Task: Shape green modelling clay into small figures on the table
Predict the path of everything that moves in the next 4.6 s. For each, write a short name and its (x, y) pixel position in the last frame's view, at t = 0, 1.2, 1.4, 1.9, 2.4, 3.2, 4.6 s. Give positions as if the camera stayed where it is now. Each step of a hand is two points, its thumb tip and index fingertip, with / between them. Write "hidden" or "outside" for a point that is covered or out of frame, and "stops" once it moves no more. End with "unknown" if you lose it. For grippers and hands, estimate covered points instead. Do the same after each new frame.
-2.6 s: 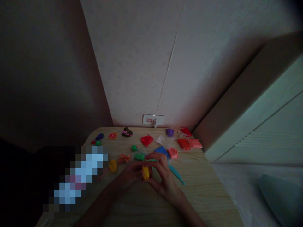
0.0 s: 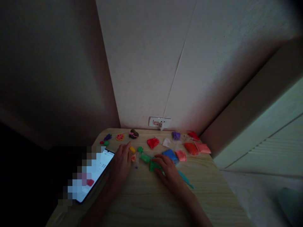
clear bag of green clay: (155, 166) (151, 160) (150, 159) (153, 161) (157, 158) (158, 155) (152, 155)
left hand: (130, 152)/(133, 143) (147, 162)/(146, 155) (146, 160)/(146, 151) (150, 168)/(150, 157) (151, 167)/(153, 161) (151, 166)/(156, 160) (147, 165)/(149, 162)
right hand: (156, 168)/(151, 161) (160, 163)/(160, 157) (159, 164)/(159, 169) (154, 170)/(158, 176) (154, 170)/(155, 173) (155, 167)/(156, 168) (152, 168)/(153, 167)

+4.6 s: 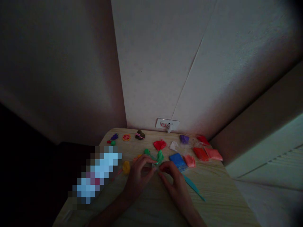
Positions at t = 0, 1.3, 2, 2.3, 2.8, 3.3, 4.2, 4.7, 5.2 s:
clear bag of green clay: (160, 158) (162, 162) (155, 163) (153, 161) (152, 160) (151, 159) (153, 164) (158, 167) (158, 170)
thin teal sculpting stick: (155, 158) (155, 158) (155, 158) (155, 158) (165, 166) (166, 160) (185, 153) (186, 164) (181, 164)
left hand: (154, 168)/(157, 165) (155, 170)/(160, 161) (153, 166)/(153, 159) (150, 162)/(149, 154) (152, 165)/(149, 154) (151, 163)/(149, 155) (151, 159)/(153, 158) (154, 166)/(156, 160) (155, 170)/(156, 162)
right hand: (160, 172)/(160, 171) (166, 169)/(168, 173) (180, 162)/(177, 161) (178, 164)/(175, 164) (168, 166)/(166, 166) (175, 164)/(171, 165) (181, 161)/(179, 161) (180, 161)/(173, 164) (175, 163)/(176, 166)

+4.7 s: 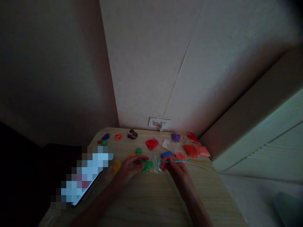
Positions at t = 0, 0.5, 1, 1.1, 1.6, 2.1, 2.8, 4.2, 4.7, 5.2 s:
clear bag of green clay: (150, 166) (149, 168) (145, 167) (145, 167) (146, 161) (146, 161) (144, 160) (144, 159) (145, 161) (144, 159)
thin teal sculpting stick: (174, 161) (170, 162) (167, 163) (166, 164) (166, 162) (166, 161) (164, 161) (164, 160) (162, 163) (164, 159)
left hand: (145, 165)/(147, 159) (146, 169)/(148, 161) (141, 163)/(141, 159) (141, 163)/(141, 159) (142, 161)/(141, 150) (143, 165)/(140, 152) (142, 163)/(139, 151) (142, 162)/(138, 152) (143, 164)/(139, 154) (141, 161)/(137, 151)
right hand: (170, 159)/(164, 163) (165, 161)/(166, 164) (169, 161)/(164, 166) (168, 161)/(166, 163) (167, 161)/(164, 162) (168, 160)/(168, 161) (172, 158)/(168, 160) (173, 159)/(170, 161) (168, 161)/(164, 163) (174, 158)/(171, 161)

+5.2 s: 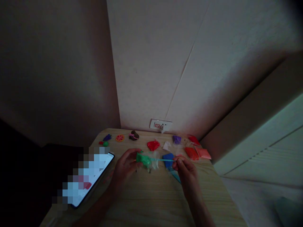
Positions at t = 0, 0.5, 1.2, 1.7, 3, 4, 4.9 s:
thin teal sculpting stick: (167, 160) (168, 159) (165, 162) (165, 163) (166, 164) (164, 167) (165, 166)
left hand: (143, 163)/(139, 152) (141, 161)/(138, 153) (143, 165)/(141, 157) (145, 168)/(144, 160) (148, 171)/(147, 161) stops
right hand: (176, 160)/(172, 162) (177, 160)/(174, 162) (174, 160)/(171, 163) (174, 160)/(170, 164) (174, 163)/(171, 166) (172, 166)/(168, 171) (169, 163)/(167, 169)

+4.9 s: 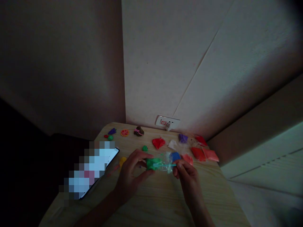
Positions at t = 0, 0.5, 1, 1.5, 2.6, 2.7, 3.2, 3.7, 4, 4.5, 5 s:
clear bag of green clay: (155, 163) (156, 162) (165, 156) (166, 155) (155, 159) (152, 157) (147, 153) (148, 155) stops
thin teal sculpting stick: (171, 165) (172, 162) (179, 158) (180, 158) (173, 162) (172, 162) (169, 160) stops
left hand: (153, 170)/(154, 160) (153, 170)/(149, 146) (153, 168)/(150, 162) (155, 180)/(164, 171) (153, 166)/(149, 152) (149, 160)/(146, 151) (144, 154)/(141, 149) (146, 155)/(143, 149) stops
right hand: (176, 162)/(173, 168) (179, 161)/(178, 172) (186, 159)/(185, 171) (186, 159)/(186, 170) (180, 160)/(177, 167) (180, 160)/(177, 167) (181, 161)/(179, 170) (180, 161)/(177, 166) (180, 162)/(176, 164) (179, 162)/(175, 165) (178, 162)/(174, 166)

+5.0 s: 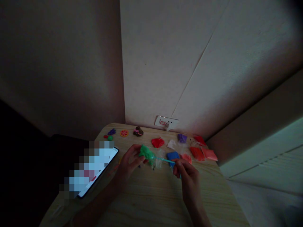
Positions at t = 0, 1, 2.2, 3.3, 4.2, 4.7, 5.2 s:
clear bag of green clay: (149, 155) (149, 156) (149, 157) (147, 158) (148, 163) (150, 161) (151, 158)
thin teal sculpting stick: (168, 161) (166, 163) (163, 164) (158, 166) (155, 181) (161, 182) (155, 181)
left hand: (146, 155)/(143, 150) (148, 160)/(142, 153) (148, 161)/(145, 151) (142, 152)/(144, 151) (146, 154)/(146, 157) (154, 169)/(151, 157) (154, 174)/(158, 160)
right hand: (177, 161)/(172, 165) (176, 164)/(171, 169) (169, 166)/(165, 168) (163, 167)/(160, 178) (156, 175)/(154, 174) (159, 169)/(160, 178) (159, 172)/(159, 180)

